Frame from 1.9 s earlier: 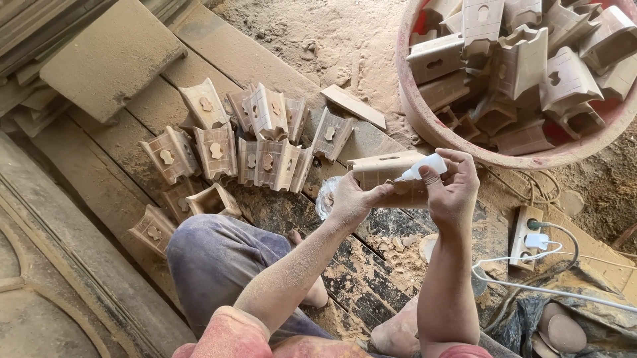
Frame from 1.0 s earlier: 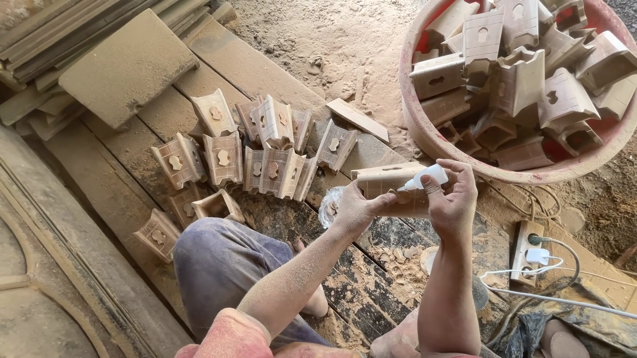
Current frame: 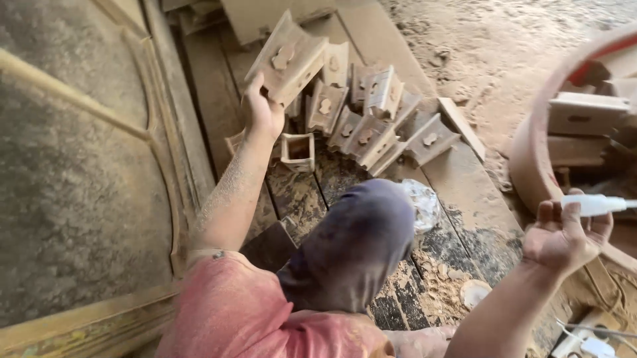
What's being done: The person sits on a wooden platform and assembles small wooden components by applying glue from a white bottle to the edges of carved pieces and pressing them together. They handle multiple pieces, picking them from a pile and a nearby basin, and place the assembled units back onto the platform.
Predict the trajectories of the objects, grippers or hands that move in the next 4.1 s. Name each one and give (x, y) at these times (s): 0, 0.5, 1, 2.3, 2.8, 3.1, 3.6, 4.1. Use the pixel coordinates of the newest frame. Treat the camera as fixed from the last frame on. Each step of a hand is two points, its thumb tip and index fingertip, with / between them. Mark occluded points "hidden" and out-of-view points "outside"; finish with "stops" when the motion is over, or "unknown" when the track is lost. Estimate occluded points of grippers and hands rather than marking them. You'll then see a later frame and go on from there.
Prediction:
carved hollow wooden holder: (287, 60) (241, 137) (235, 146) (237, 141) stops
white glue bottle: (593, 205) (528, 206) (473, 241) (462, 243) stops
carved hollow wooden holder: hidden hidden hidden outside outside outside outside (475, 132)
left hand: (262, 73)/(268, 63) (232, 142)/(235, 143) (238, 160)/(234, 165) unknown
right hand: (580, 200)/(602, 200) (516, 203)/(530, 203) (470, 238)/(474, 237) (621, 114)/outside outside outside (560, 169)/outside (465, 231)/(463, 227)

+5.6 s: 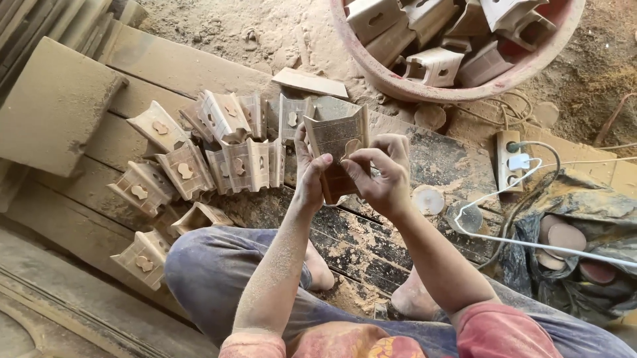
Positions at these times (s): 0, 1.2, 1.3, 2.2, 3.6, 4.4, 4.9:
white glue bottle: (382, 175) (382, 175) (382, 175) (382, 175) (362, 130) (354, 147) (349, 151)
carved hollow wooden holder: (338, 147) (338, 152) (338, 152) (323, 144) (306, 153) (317, 156) (315, 158)
small gourd-shaped wooden inlay: (350, 151) (339, 160) (339, 161) (325, 150) (309, 156) (317, 157) (316, 160)
left hand: (330, 156)/(308, 121) (339, 168)/(305, 117) (340, 169)/(305, 117) (326, 153)/(296, 117) (308, 160)/(287, 131) (316, 160)/(297, 140) (316, 166)/(298, 144)
right hand: (345, 163)/(356, 158) (340, 175)/(348, 152) (340, 174)/(347, 152) (406, 159)/(409, 150) (362, 142)/(371, 121) (361, 137)/(367, 131) (349, 141)/(360, 135)

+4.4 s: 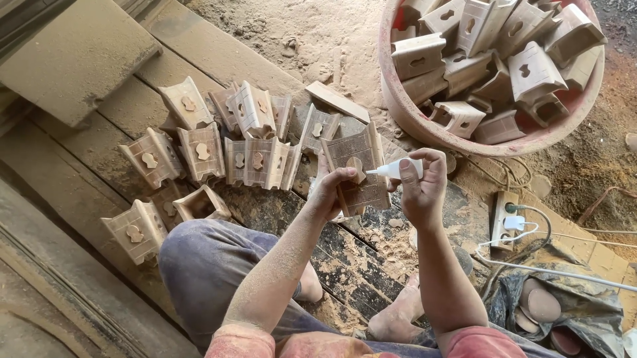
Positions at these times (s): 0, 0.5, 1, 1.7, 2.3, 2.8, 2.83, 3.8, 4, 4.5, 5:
white glue bottle: (400, 169) (396, 171) (396, 171) (394, 174) (393, 175) (393, 176) (393, 176) (405, 165) (414, 160) (390, 174) (385, 174)
carved hollow wooden holder: (356, 169) (357, 170) (357, 170) (357, 172) (357, 173) (357, 173) (357, 173) (360, 167) (362, 157) (355, 154) (353, 154)
small gourd-shaped wooden inlay: (355, 170) (357, 172) (357, 171) (356, 172) (356, 174) (356, 174) (356, 174) (360, 168) (363, 157) (366, 147) (367, 148)
left hand: (356, 173)/(339, 150) (359, 177)/(341, 153) (357, 175)/(341, 155) (359, 180)/(345, 163) (358, 179)/(342, 154) (360, 182)/(349, 161) (360, 182)/(349, 160) (342, 173)/(341, 163) (350, 163)/(334, 137) (355, 160)/(323, 142) (357, 159)/(324, 144)
right hand: (407, 161)/(412, 157) (397, 163)/(406, 159) (398, 162)/(407, 161) (395, 165)/(409, 164) (394, 168)/(408, 166) (395, 167)/(412, 165) (395, 167)/(412, 165) (414, 160)/(422, 155) (417, 164)/(438, 156) (376, 179)/(406, 178) (371, 176)/(397, 180)

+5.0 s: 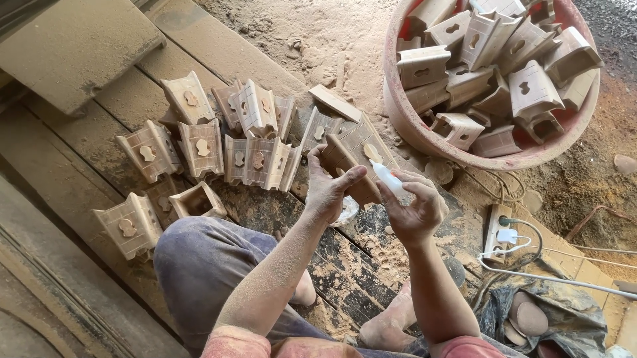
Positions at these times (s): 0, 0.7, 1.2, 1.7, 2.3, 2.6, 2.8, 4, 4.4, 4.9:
white glue bottle: (391, 182) (388, 182) (389, 183) (388, 183) (446, 146) (433, 149) (426, 143) (402, 200) stops
carved hollow wooden holder: (358, 159) (359, 161) (359, 162) (358, 162) (247, 122) (115, 167) (150, 188) (180, 193) stops
small gourd-shaped wooden inlay: (372, 154) (373, 155) (373, 156) (372, 155) (252, 117) (116, 167) (150, 189) (181, 196) stops
left hand: (362, 165)/(329, 148) (365, 164)/(331, 148) (364, 165)/(332, 150) (364, 165)/(331, 149) (222, 141)/(220, 106) (92, 184)/(92, 149) (128, 202)/(121, 182) (156, 193)/(153, 188) (138, 189)/(89, 185) (233, 148)/(195, 107)
right hand: (376, 182)/(403, 188) (374, 180)/(401, 185) (373, 179)/(400, 185) (375, 179)/(406, 182) (462, 152)/(459, 155) (442, 148)/(436, 145) (432, 144)/(438, 143) (395, 203)/(400, 197) (421, 222)/(430, 200) (456, 118)/(480, 114)

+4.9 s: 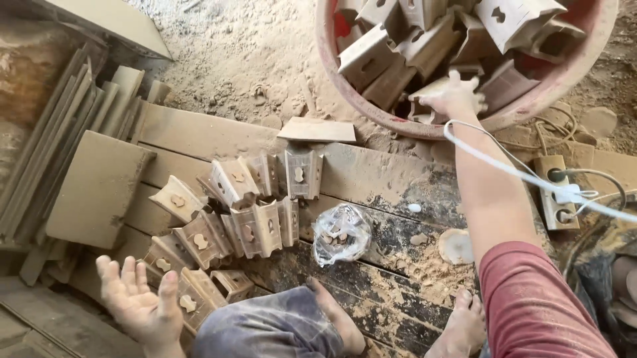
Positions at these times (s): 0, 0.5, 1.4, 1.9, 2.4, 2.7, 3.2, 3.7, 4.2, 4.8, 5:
carved hollow wooden holder: (434, 99) (458, 84) (318, 192) (327, 233) (319, 220) (336, 208) (330, 225) (326, 238) (333, 227) (332, 232) (336, 233)
small gourd-shaped wooden inlay: hidden hidden hidden hidden (389, 207) (371, 216) (356, 249) (325, 256) stops
left hand: (169, 275)/(112, 265) (189, 285)/(127, 266) (316, 234)/(309, 199) (312, 255)/(298, 213) (306, 250)/(285, 208) (293, 233)/(301, 211) (316, 274)/(304, 220) (293, 296)/(289, 216) (303, 273)/(281, 208) (316, 266)/(278, 210) (322, 264)/(281, 208)
right hand: (420, 100)/(449, 79) (480, 99)/(484, 84) (434, 219)/(424, 212) (423, 238)/(426, 230) (385, 215)/(392, 202) (371, 223)/(376, 213) (356, 258)/(385, 243) (328, 271)/(342, 257) (329, 271)/(335, 265) (332, 271)/(322, 246) (336, 271)/(323, 249)

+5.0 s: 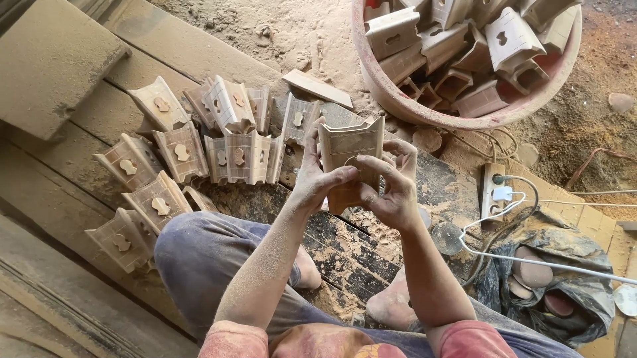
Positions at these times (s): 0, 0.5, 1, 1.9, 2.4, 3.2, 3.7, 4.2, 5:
white glue bottle: hidden hidden hidden (392, 174) (391, 144) (391, 156) (379, 162) (380, 162) (392, 170)
carved hollow wooden holder: (352, 162) (352, 161) (352, 161) (347, 147) (344, 144) (340, 157) (338, 155) (336, 154) (346, 161)
small gourd-shaped wooden inlay: (353, 166) (354, 166) (352, 165) (342, 152) (334, 153) (344, 160) (342, 157) (341, 157) (347, 166)
left hand: (355, 171)/(320, 119) (355, 174)/(321, 119) (357, 171)/(323, 119) (343, 148)/(326, 114) (334, 146)/(323, 111) (346, 159)/(316, 133) (350, 157)/(310, 130) (350, 157)/(311, 129) (352, 164)/(323, 126)
right hand: (361, 182)/(363, 156) (360, 182)/(362, 156) (361, 181)/(364, 155) (382, 185)/(395, 167) (374, 150)/(385, 145) (410, 154)/(404, 144) (392, 160)/(393, 149) (392, 165)/(392, 154) (400, 160)/(404, 157)

